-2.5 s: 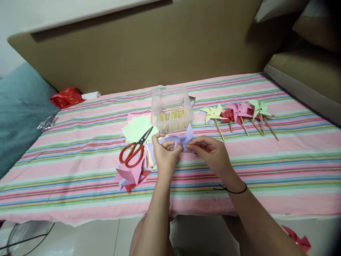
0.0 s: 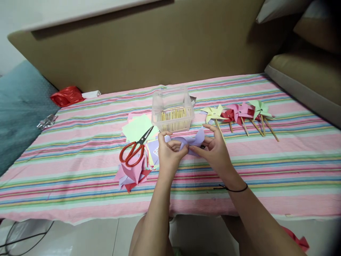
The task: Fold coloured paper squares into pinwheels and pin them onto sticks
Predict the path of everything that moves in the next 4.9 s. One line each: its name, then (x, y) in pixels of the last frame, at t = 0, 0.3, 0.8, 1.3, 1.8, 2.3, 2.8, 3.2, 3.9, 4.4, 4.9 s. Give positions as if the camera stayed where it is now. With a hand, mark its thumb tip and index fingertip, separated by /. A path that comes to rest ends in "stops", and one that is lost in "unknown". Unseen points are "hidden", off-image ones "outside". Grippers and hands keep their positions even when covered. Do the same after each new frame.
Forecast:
purple paper pinwheel: (190, 143) (190, 143) (190, 145) (191, 145) (191, 144) (187, 145) (163, 141) (149, 143) (148, 148) stops
left hand: (189, 145)/(172, 136) (189, 145)/(171, 136) (189, 147)/(172, 136) (190, 146)/(172, 137) (192, 146)/(175, 135) (187, 147)/(173, 137) (161, 140)/(148, 136) (146, 142)/(137, 139) (142, 144)/(136, 141) (144, 144)/(138, 139) (145, 143)/(139, 139)
right hand: (190, 146)/(202, 127) (191, 146)/(205, 125) (191, 146)/(205, 126) (191, 146)/(205, 125) (193, 144)/(204, 127) (191, 144)/(197, 130) (196, 136)/(202, 127) (176, 114)/(176, 115) (172, 120)/(175, 117) (172, 117)/(175, 113) (171, 120)/(174, 117)

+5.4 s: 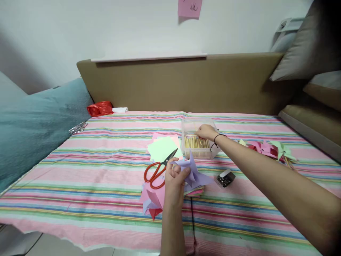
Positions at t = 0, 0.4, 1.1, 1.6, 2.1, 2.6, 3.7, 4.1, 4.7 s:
purple paper pinwheel: (191, 173) (203, 174) (243, 180) (244, 183) (246, 185) (244, 184) (249, 184) stops
wooden stick: (194, 134) (223, 165) (268, 174) (279, 177) (283, 178) (285, 178) (283, 179) (280, 179) (278, 179)
left hand: (190, 167)/(178, 160) (200, 169)/(187, 159) (232, 176)/(212, 160) (237, 179)/(212, 157) (237, 179)/(215, 159) (236, 178)/(214, 159) (235, 176)/(213, 160) (232, 175)/(212, 162) (236, 177)/(212, 161)
right hand: (195, 134)/(198, 137) (216, 166)/(213, 163) (244, 179)/(238, 179) (248, 182)/(242, 177) (249, 183)/(243, 176) (249, 183)/(245, 175) (249, 186)/(249, 176) (247, 187)/(248, 178) (246, 187)/(245, 178)

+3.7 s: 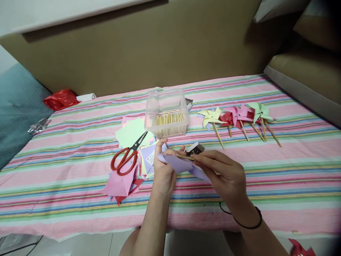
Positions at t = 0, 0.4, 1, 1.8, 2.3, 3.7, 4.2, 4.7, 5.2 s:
purple paper pinwheel: (184, 165) (183, 165) (182, 164) (184, 162) (164, 144) hidden (226, 115) stops
wooden stick: (193, 160) (191, 160) (192, 161) (190, 158) (180, 156) hidden (229, 131) stops
left hand: (181, 155)/(166, 140) (179, 155)/(165, 142) (179, 158)/(163, 142) (179, 157)/(160, 141) (164, 144)/(140, 140) (162, 145)/(157, 145) (144, 147)/(138, 148) (159, 161)/(153, 152) (156, 159)/(151, 155)
right hand: (200, 163)/(192, 154) (199, 164)/(191, 156) (197, 165)/(189, 157) (196, 163)/(187, 160) (186, 162)/(184, 161) unknown

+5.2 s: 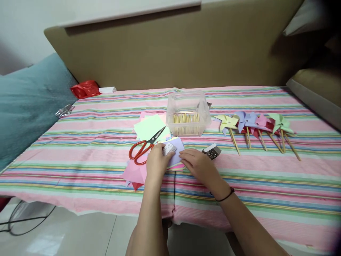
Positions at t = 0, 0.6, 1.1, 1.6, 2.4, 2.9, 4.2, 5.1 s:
purple paper square with diagonal cuts: (174, 151) (172, 152) (172, 153) (176, 149) (203, 148) (197, 151) (192, 152) (191, 147)
small white printed label: (169, 149) (156, 147) (154, 145) (161, 146) hidden hidden hidden hidden
left hand: (173, 152)/(168, 149) (161, 145)/(157, 148) (159, 143)/(157, 146) (166, 148)/(162, 147) (176, 135)/(187, 143) (196, 149)/(194, 146) (196, 150)/(188, 142) (194, 147)/(189, 141)
right hand: (182, 160)/(177, 159) (180, 161)/(179, 161) (184, 156)/(182, 158) (192, 149)/(190, 151) (214, 147)/(213, 150) (219, 146)/(214, 150) (216, 145)/(210, 137) (212, 148)/(209, 141)

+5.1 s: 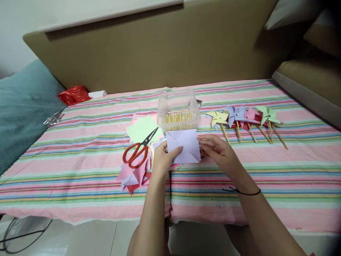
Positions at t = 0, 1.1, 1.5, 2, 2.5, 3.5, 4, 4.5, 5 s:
purple paper square with diagonal cuts: (183, 146) (188, 149) (187, 148) (190, 154) (192, 162) (193, 164) (192, 163) (195, 154) (192, 153)
left hand: (185, 146)/(180, 141) (189, 148)/(187, 145) (188, 147)/(184, 142) (181, 141)/(181, 143) (188, 151)/(184, 144) (192, 156)/(186, 148) (193, 155)/(185, 146) (196, 152)/(180, 136) (192, 147)/(178, 137)
right hand: (202, 146)/(199, 139) (193, 148)/(195, 148) (191, 148)/(200, 135) (195, 151)/(202, 136) (193, 159)/(197, 140) (192, 161)/(194, 142) (191, 159)/(195, 142) (198, 148)/(204, 136) (194, 152)/(201, 137)

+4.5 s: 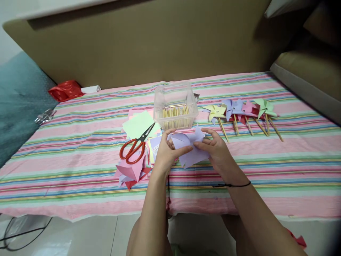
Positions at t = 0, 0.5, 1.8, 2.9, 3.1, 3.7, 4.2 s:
left hand: (193, 146)/(177, 130) (189, 141)/(175, 132) (190, 141)/(178, 132) (182, 141)/(172, 131) (185, 142)/(178, 134) (193, 143)/(178, 137) (195, 143)/(180, 136)

